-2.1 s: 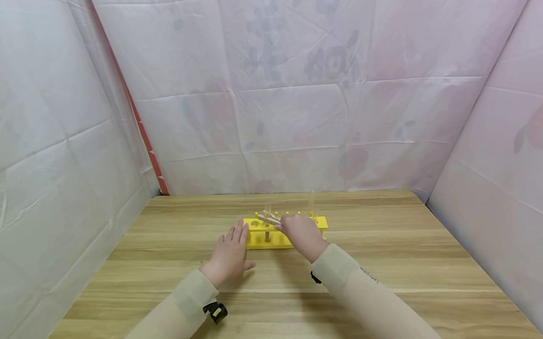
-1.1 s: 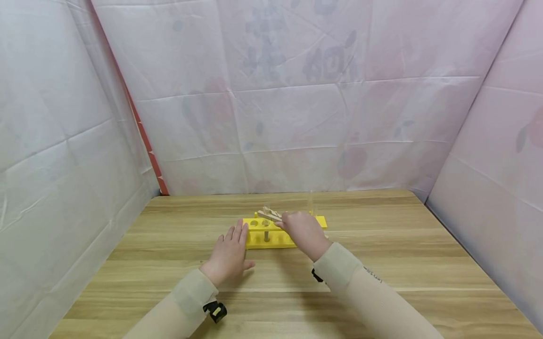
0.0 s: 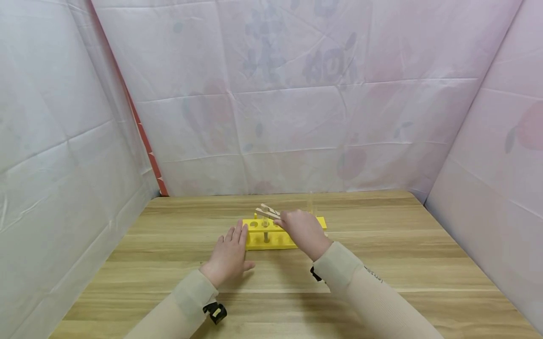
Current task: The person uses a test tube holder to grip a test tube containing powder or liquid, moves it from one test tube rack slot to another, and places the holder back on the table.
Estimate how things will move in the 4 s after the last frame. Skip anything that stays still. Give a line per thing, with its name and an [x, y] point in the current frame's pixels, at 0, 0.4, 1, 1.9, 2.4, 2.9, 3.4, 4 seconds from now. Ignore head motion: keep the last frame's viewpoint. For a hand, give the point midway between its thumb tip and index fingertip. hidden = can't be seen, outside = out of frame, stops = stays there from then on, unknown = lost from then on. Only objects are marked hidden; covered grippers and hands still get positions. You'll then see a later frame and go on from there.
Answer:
wooden test tube holder: [271, 213] [272, 213] [273, 213] [275, 208] [279, 208] [283, 209] [287, 209] hidden
right hand: [288, 229] [288, 229] [289, 228] [291, 223] [293, 223] [299, 224] [302, 223] unknown

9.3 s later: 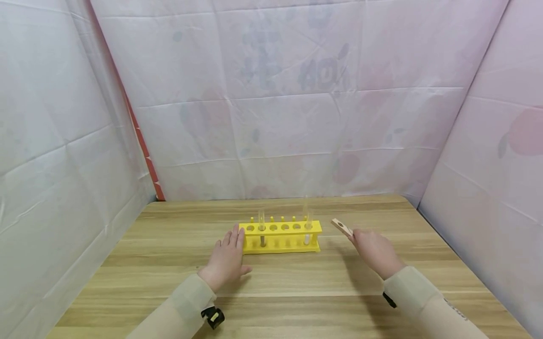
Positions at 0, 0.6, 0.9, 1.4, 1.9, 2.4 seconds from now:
wooden test tube holder: [344, 229] [347, 237] [346, 241] [348, 246] stops
right hand: [365, 244] [367, 252] [367, 256] [371, 261] stops

